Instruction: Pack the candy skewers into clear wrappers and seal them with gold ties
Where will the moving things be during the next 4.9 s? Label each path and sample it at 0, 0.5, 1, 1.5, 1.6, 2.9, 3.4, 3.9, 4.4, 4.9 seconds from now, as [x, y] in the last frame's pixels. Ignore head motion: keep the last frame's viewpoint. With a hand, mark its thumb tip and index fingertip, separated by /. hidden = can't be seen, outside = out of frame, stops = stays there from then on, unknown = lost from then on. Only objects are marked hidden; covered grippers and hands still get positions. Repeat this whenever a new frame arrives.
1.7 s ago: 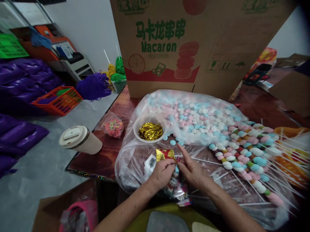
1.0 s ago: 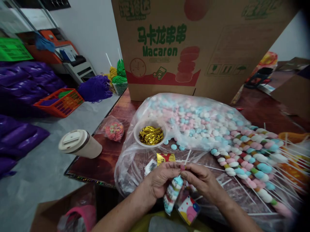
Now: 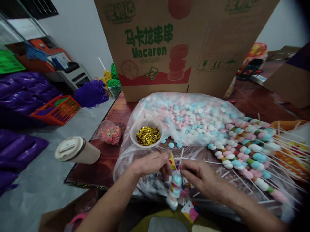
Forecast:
wrapped pastel candy skewer: [175, 186] [176, 171] [178, 162] [185, 150] [181, 150] hidden hidden hidden hidden hidden
pastel candy skewer with large blue end: hidden hidden hidden hidden hidden hidden hidden hidden [239, 167] [225, 179]
clear wrapper with colorful print: hidden hidden hidden hidden hidden [189, 182] [192, 180] [197, 179] [192, 178] [189, 180]
gold twist tie: [179, 170] [186, 159] [178, 176] [181, 160] [184, 166] hidden hidden hidden hidden hidden
left hand: [169, 148]/[173, 175] [189, 156]/[187, 159] [158, 138]/[183, 150] [183, 153]/[187, 166] [186, 158]/[187, 164] [192, 186]/[188, 191] [192, 192]/[190, 196] [192, 176]/[189, 182] [182, 173]/[185, 172] [180, 171]/[181, 174]
right hand: [182, 170]/[185, 178] [186, 164]/[190, 171] [188, 169]/[191, 176] [183, 166]/[183, 173] [183, 165]/[185, 178] [246, 188]/[239, 176] [200, 187]/[199, 185] [229, 172]/[228, 184] [274, 194]/[267, 186] [276, 212]/[265, 201]

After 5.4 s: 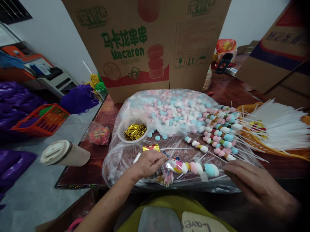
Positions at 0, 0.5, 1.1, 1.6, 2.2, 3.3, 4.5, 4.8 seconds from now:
pastel candy skewer with large blue end: [195, 168] [191, 162] [185, 163] [181, 171] [177, 173] [164, 169] [153, 194] [142, 187]
clear wrapper with colorful print: [170, 165] [171, 162] [176, 163] [176, 171] [179, 173] [167, 167] [153, 194] [142, 187]
left hand: [167, 160]/[164, 167] [167, 156]/[161, 163] [166, 159]/[165, 162] [181, 184]/[178, 175] [182, 190]/[180, 173] [173, 167]/[168, 173] [170, 184]/[168, 190] [156, 183]/[157, 181]
right hand: [231, 176]/[220, 170] [227, 171]/[217, 166] [218, 172]/[211, 170] [208, 175]/[211, 182] [201, 173]/[198, 178] [177, 165]/[179, 169] [169, 179]/[164, 177] [163, 184]/[168, 192]

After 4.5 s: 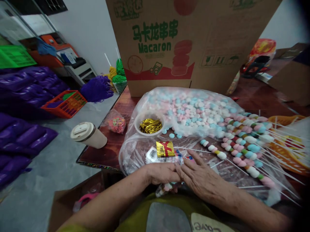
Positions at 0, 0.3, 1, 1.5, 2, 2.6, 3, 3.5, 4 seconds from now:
pastel candy skewer with large blue end: [167, 187] [157, 178] [135, 158] [149, 156] [162, 158] [171, 170] [172, 172] [172, 172] [174, 154]
clear wrapper with colorful print: [167, 187] [157, 178] [135, 158] [149, 156] [162, 158] [171, 170] [172, 172] [172, 172] [174, 154]
gold twist tie: hidden hidden hidden [153, 150] [171, 146] [177, 158] [178, 159] [176, 156] [172, 168]
gold twist tie: hidden hidden hidden [156, 151] [180, 138] stops
left hand: [186, 181]/[183, 186] [171, 178]/[172, 175] [139, 144]/[139, 146] [153, 143]/[153, 144] [168, 146]/[166, 146] [177, 160]/[177, 162] [178, 160]/[178, 163] [178, 157]/[176, 153] [153, 137]/[171, 140]
right hand: [185, 176]/[178, 173] [179, 180]/[183, 188] [145, 122]/[148, 123] [157, 142]/[163, 148] [184, 145]/[182, 148] [177, 157]/[185, 165] [178, 160]/[177, 164] [177, 158]/[179, 166] [182, 165]/[181, 171]

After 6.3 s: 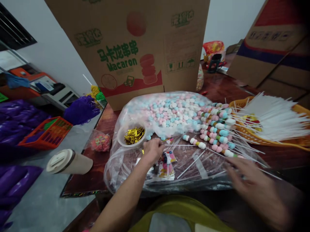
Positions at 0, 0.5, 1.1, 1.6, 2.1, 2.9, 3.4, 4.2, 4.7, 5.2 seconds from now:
pastel candy skewer with white end: [194, 142] [194, 142] [194, 142] [194, 142] [194, 142] [189, 163] [184, 172] [182, 178] [172, 179] [172, 186]
clear wrapper with colorful print: hidden [164, 160] [169, 157] [165, 158] [166, 156] [170, 165] [178, 173] [180, 179] [174, 178] [172, 186]
left hand: [164, 146]/[163, 148] [159, 167]/[157, 173] [170, 164]/[167, 170] [165, 165]/[166, 168] [159, 161]/[163, 164] [165, 166]/[164, 168] [184, 194]/[178, 180] [200, 193]/[197, 160] [186, 193]/[179, 177] [180, 211]/[188, 203]

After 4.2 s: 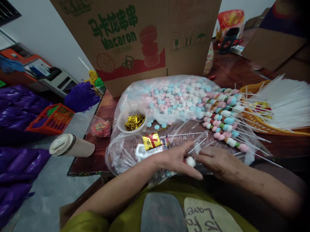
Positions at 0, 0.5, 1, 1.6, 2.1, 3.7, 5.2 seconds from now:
pastel candy skewer with white end: [180, 164] [171, 164] [171, 171] [176, 157] [172, 168] [162, 158] [164, 157]
clear wrapper with colorful print: [178, 164] [173, 163] [171, 170] [177, 156] [172, 169] [166, 157] [167, 157]
left hand: [198, 177]/[197, 147] [184, 177]/[178, 162] [178, 194]/[185, 186] [171, 157]/[177, 146] [180, 191]/[175, 176] [166, 171]/[167, 161] [173, 162]/[173, 157]
right hand: [204, 160]/[196, 162] [194, 156]/[186, 157] [195, 166]/[187, 164] [198, 157]/[194, 159] [199, 167]/[191, 164] [185, 150]/[194, 157] [181, 152]/[175, 147]

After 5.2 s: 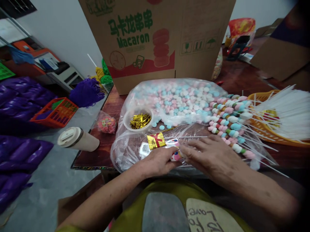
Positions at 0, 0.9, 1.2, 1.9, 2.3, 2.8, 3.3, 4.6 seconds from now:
pastel candy skewer with white end: [170, 157] [176, 160] [178, 164] [178, 159] [179, 159] [174, 157] [169, 155] hidden
clear wrapper with colorful print: [174, 157] [178, 160] [179, 164] [181, 158] [184, 159] [179, 154] [175, 149] [174, 163]
left hand: [180, 163]/[179, 157] [191, 177]/[188, 160] [192, 191]/[196, 158] [198, 179]/[183, 132] [198, 181]/[192, 136] [190, 155]/[188, 159] [179, 142]/[179, 145] [169, 167]/[170, 166]
right hand: [190, 153]/[183, 148] [194, 154]/[195, 153] [196, 152]/[198, 151] [193, 150]/[202, 151] [199, 159]/[189, 158] [189, 158]/[171, 147] [176, 151]/[177, 154] [177, 166]/[176, 171]

